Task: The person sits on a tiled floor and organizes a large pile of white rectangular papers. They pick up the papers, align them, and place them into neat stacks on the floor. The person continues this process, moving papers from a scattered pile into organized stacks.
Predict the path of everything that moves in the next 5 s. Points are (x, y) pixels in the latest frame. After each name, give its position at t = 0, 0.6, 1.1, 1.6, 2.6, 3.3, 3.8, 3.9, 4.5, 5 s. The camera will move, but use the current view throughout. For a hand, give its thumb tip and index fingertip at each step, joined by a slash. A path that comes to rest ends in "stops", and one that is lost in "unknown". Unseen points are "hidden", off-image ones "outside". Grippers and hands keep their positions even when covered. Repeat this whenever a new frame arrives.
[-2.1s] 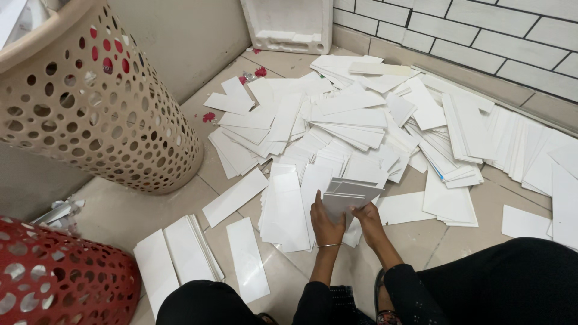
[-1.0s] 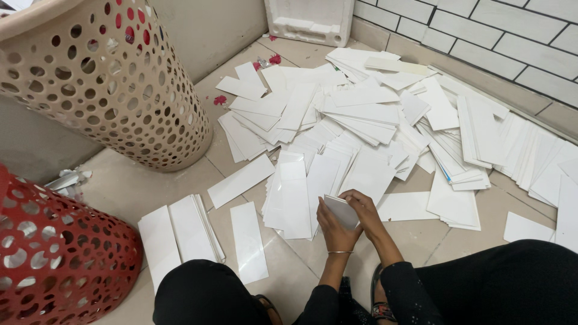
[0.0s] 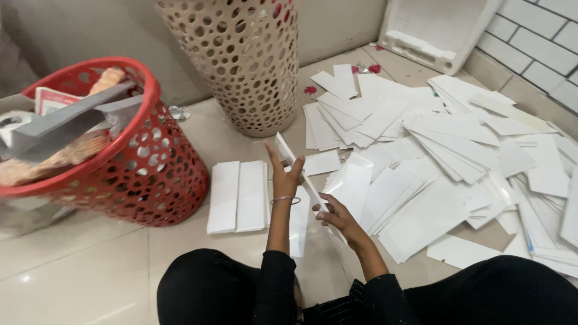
bundle of white paper strips: (307, 185) (253, 195) (275, 210) (261, 198) (256, 195) stops
single white paper strip: (298, 226) (298, 226) (298, 226) (298, 226) (298, 226) (302, 215) (293, 209) (289, 209) (386, 209) (453, 231)
left hand: (305, 157)/(265, 144) (275, 197)/(237, 193) (239, 211)/(205, 208) (241, 207)/(211, 206) (318, 216)/(307, 197) (314, 232)/(296, 212) (296, 221)/(290, 217) (287, 221)/(286, 224) (368, 213)/(367, 201) (431, 220)/(422, 191)
right hand: (319, 214)/(318, 193) (276, 233)/(283, 227) (280, 222)/(283, 221) (265, 213)/(267, 215) (352, 229)/(354, 231) (374, 238)/(374, 239) (379, 243)/(376, 244) (378, 241)/(375, 242) (386, 227)/(385, 224) (430, 247)/(428, 252)

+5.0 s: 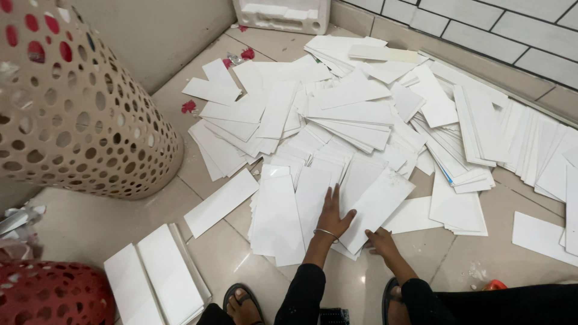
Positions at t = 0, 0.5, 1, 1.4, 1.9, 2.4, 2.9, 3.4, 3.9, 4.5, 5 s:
single white paper strip: (377, 209) (374, 208) (379, 215) (378, 220) (376, 217) (382, 217) (382, 224) (378, 220) hidden hidden hidden
bundle of white paper strips: (359, 191) (365, 208) (369, 213) (369, 218) (369, 218) (372, 220) (374, 225) (372, 219) (357, 206) (343, 228) (297, 238)
left hand: (354, 212)/(334, 185) (380, 231)/(360, 202) (377, 231)/(356, 204) (379, 235)/(361, 204) (391, 241)/(374, 208) (384, 228)/(361, 199) (377, 221)/(350, 195) (379, 220)/(353, 196) (358, 216)/(343, 208) (370, 239)/(320, 219) (312, 252)/(266, 243)
right hand: (365, 231)/(365, 233) (374, 233)/(379, 239) (374, 234)/(376, 238) (376, 237)/(374, 238) (375, 237)/(372, 235) (379, 237)/(377, 235) (379, 241)/(378, 236) (373, 235)/(373, 233) (355, 233)/(354, 225) (346, 236)/(344, 237) (308, 254)/(307, 240)

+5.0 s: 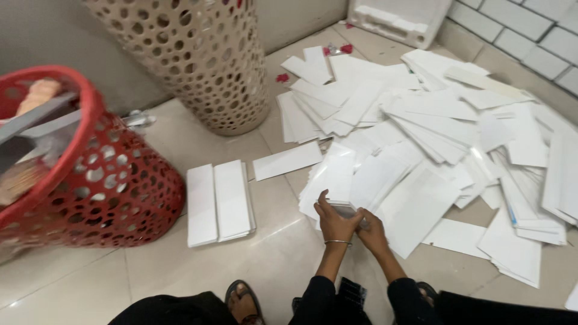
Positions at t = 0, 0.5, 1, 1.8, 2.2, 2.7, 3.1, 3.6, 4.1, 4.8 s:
bundle of white paper strips: (344, 211) (271, 201) (242, 228) (235, 207) (230, 198) stops
bundle of white paper strips: hidden hidden hidden hidden hidden (415, 205) (415, 205) (415, 205) (411, 214) (398, 208)
left hand: (362, 211)/(326, 191) (262, 181)/(215, 173) (212, 197)/(199, 194) (215, 218)/(182, 213) (243, 211)/(217, 198) (274, 201)/(261, 186) (376, 165)/(366, 153) (350, 198)/(333, 173) (376, 211)/(358, 178) (411, 223)/(401, 186)
right hand: (352, 223)/(355, 212) (280, 228)/(286, 216) (249, 245)/(256, 230) (234, 220)/(248, 220) (249, 225)/(253, 221) (325, 225)/(327, 221) (399, 225)/(400, 225) (418, 230)/(438, 227) (407, 229)/(415, 229) (409, 224)/(406, 229)

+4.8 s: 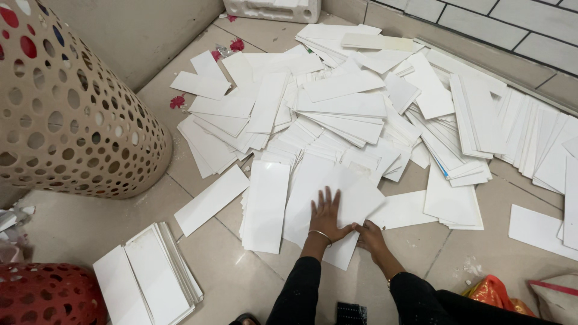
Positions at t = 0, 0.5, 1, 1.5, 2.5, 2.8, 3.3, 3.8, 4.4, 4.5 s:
bundle of white paper strips: (339, 212) (344, 213) (356, 223) (347, 200) (259, 269) (167, 280) (154, 290) (136, 287) (142, 280) (142, 280)
left hand: (355, 226)/(333, 189) (356, 218)/(324, 189) (365, 220)/(331, 196) (346, 223)/(333, 214) (274, 271)/(202, 266) (141, 270)/(26, 286) (129, 313)/(125, 321) (164, 311)/(144, 314) (163, 277)/(154, 267) (157, 263)/(151, 252)
right hand: (354, 223)/(355, 227) (357, 227)/(359, 228) (364, 228)/(366, 223) (343, 222)/(344, 209) (277, 270)/(274, 251) (221, 288)/(219, 271) (185, 313)/(186, 305) (169, 308)/(183, 312) (221, 241)/(221, 230) (242, 213)/(242, 202)

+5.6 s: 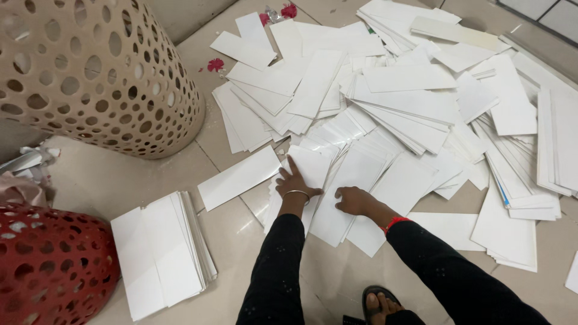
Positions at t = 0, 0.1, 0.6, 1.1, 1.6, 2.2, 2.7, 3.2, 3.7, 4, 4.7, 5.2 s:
bundle of white paper strips: (302, 190) (302, 190) (308, 195) (303, 201) (303, 207) (304, 205) (308, 207) (261, 189) (243, 224) (239, 215) (186, 221) (133, 267)
left hand: (323, 194)/(288, 155) (326, 196)/(296, 151) (325, 191)/(307, 160) (311, 185)/(290, 168) (310, 192)/(292, 175) (306, 192)/(290, 180) (309, 188)/(297, 180) (257, 186)/(245, 179) (251, 227)/(191, 224) (244, 229)/(183, 226) (225, 253)/(176, 243) (164, 280)/(115, 277)
right hand: (338, 206)/(339, 197) (334, 207)/(335, 197) (328, 204)/(334, 194) (316, 196)/(334, 176) (312, 197)/(319, 193) (310, 198)/(317, 195) (321, 197)/(328, 186) (274, 195)/(272, 188) (266, 225)/(263, 219) (250, 227)/(249, 216) (199, 246)/(198, 236) (208, 244)/(203, 240)

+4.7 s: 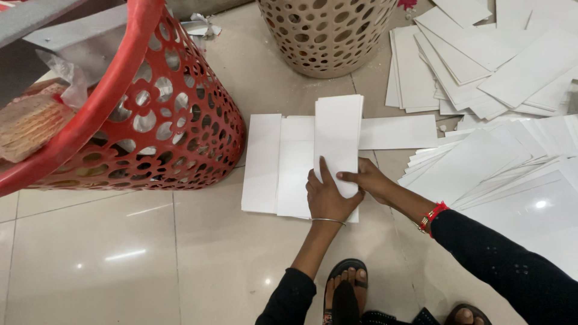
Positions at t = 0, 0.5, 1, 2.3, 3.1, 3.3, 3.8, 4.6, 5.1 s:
bundle of white paper strips: (338, 144) (258, 159) (264, 156) (258, 160) stops
bundle of white paper strips: hidden hidden hidden (512, 218) (533, 242) (532, 246) (534, 258) (543, 202) (414, 189)
left hand: (362, 194)/(318, 160) (277, 185)/(242, 159) (283, 184)/(258, 160) (451, 191)/(434, 152) (528, 247)/(511, 190) (532, 263)/(533, 204) (531, 262)/(552, 218) (536, 199)/(517, 187) (427, 195)/(397, 161)
right hand: (339, 175)/(335, 164) (345, 177)/(336, 170) (361, 172)/(354, 167) (496, 223)/(492, 206) (535, 273)/(526, 285) (533, 267)/(521, 282) (528, 270)/(523, 283) (525, 216)/(509, 214) (422, 200)/(414, 190)

